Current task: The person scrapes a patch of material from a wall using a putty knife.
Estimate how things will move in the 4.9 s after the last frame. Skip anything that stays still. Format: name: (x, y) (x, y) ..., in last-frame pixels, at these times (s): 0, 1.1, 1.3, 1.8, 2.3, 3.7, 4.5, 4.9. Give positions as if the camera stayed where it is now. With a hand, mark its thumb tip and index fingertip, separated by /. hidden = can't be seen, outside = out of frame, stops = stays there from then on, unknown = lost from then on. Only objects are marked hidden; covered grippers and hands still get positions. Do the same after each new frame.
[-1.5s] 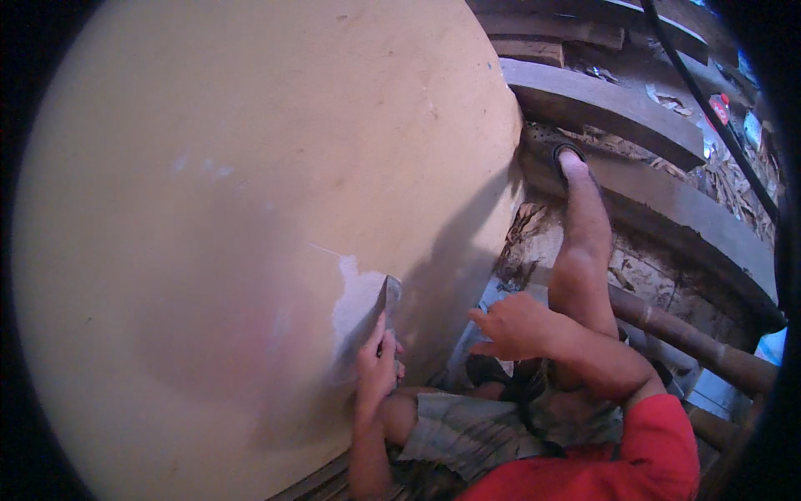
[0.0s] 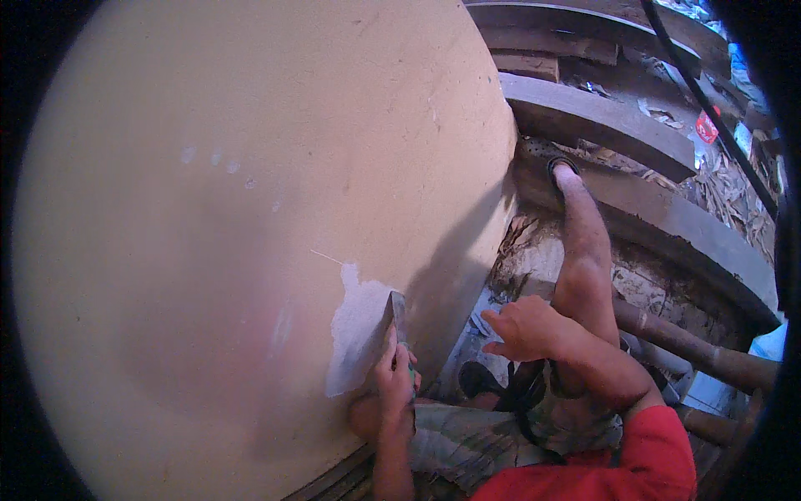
putty knife with green handle: (402, 333) (411, 328) (411, 332) (409, 333) (406, 332) (421, 279) (413, 297) (387, 347)
left hand: (405, 345)/(398, 327) (416, 340)/(408, 322) (414, 343)/(406, 325) (412, 341)/(404, 324) (411, 342)/(403, 325) (424, 298)/(417, 278) (419, 312)/(411, 294) (395, 356)/(387, 340)
right hand: (491, 349)/(499, 321) (497, 347)/(504, 319) (496, 346)/(505, 320) (494, 349)/(502, 322) (496, 349)/(507, 323) (507, 342)/(514, 310) (507, 342)/(514, 313) (506, 349)/(510, 316)

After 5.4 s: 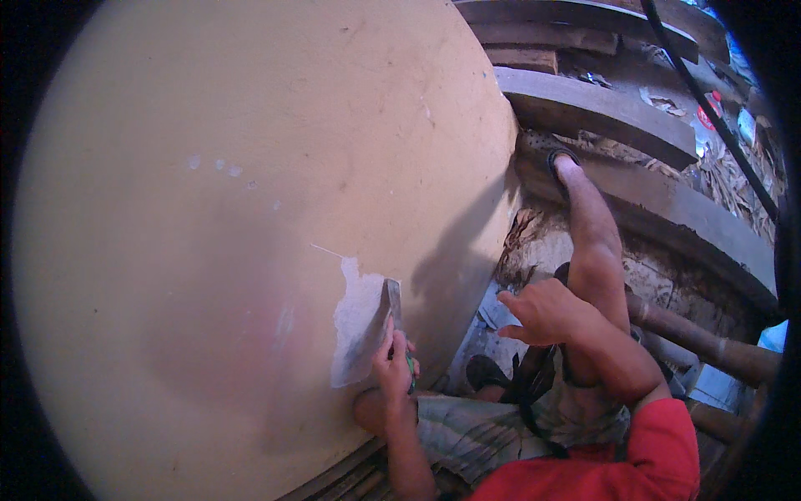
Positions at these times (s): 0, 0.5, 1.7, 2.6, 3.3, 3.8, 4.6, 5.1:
putty knife with green handle: (397, 322) (409, 288) (398, 328) (397, 320) (402, 320) (402, 323) (407, 321) (420, 320)
left hand: (401, 333)/(395, 319) (415, 311)/(410, 296) (401, 338)/(398, 327) (400, 332)/(397, 319) (405, 335)/(399, 321) (404, 336)/(400, 321) (410, 330)/(404, 316) (421, 329)/(418, 315)
right hand: (507, 333)/(519, 308) (504, 333)/(514, 306) (503, 332)/(515, 306) (505, 333)/(506, 298) (506, 332)/(518, 304) stops

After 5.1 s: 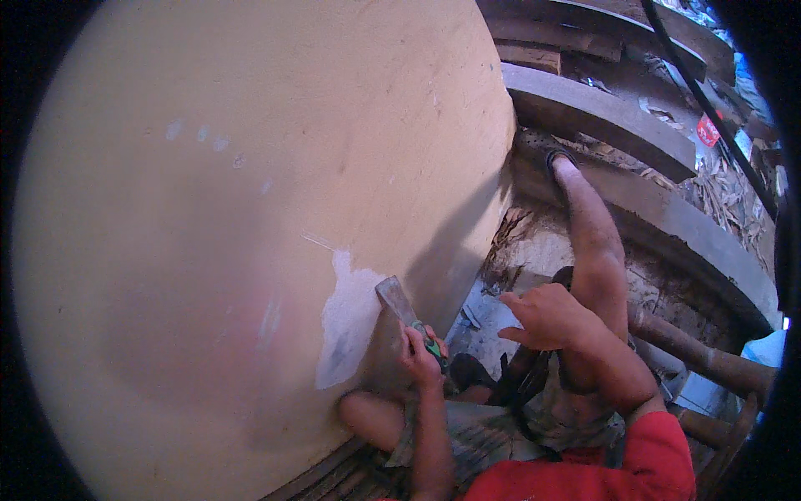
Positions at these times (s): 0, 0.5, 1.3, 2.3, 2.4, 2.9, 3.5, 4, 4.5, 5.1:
putty knife with green handle: (409, 319) (404, 321) (400, 324) (396, 321) (394, 325) (390, 317) (396, 324) stops
left hand: (411, 330)/(407, 314) (413, 336)/(402, 321) (406, 336)/(391, 322) (402, 335)/(395, 321) (399, 337)/(393, 322) (399, 337)/(390, 318) (403, 335)/(394, 320) (411, 334)/(401, 318) (414, 332)/(404, 316) (405, 336)/(397, 321)

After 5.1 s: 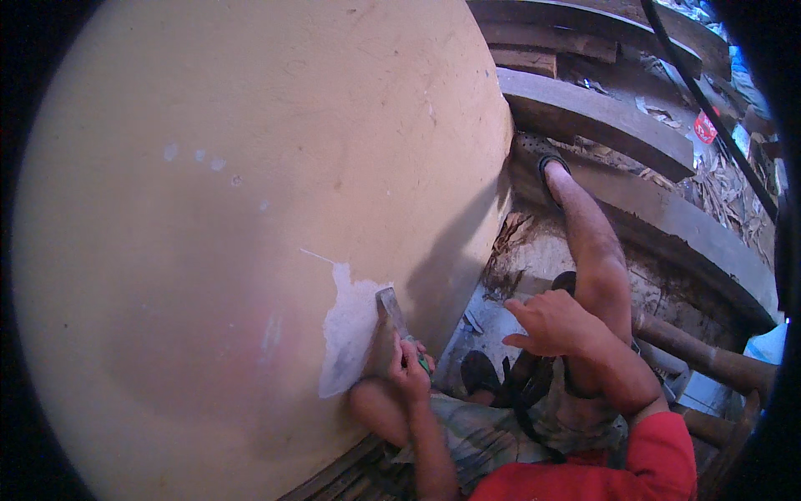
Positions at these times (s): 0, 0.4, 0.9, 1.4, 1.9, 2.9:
putty knife with green handle: (400, 327) (400, 316) (404, 333) (406, 275) (409, 327) (398, 335)
left hand: (407, 343)/(399, 328) (405, 330)/(396, 314) (414, 349)/(403, 334) (411, 292)/(400, 272) (410, 340)/(402, 325) (393, 344)/(397, 331)

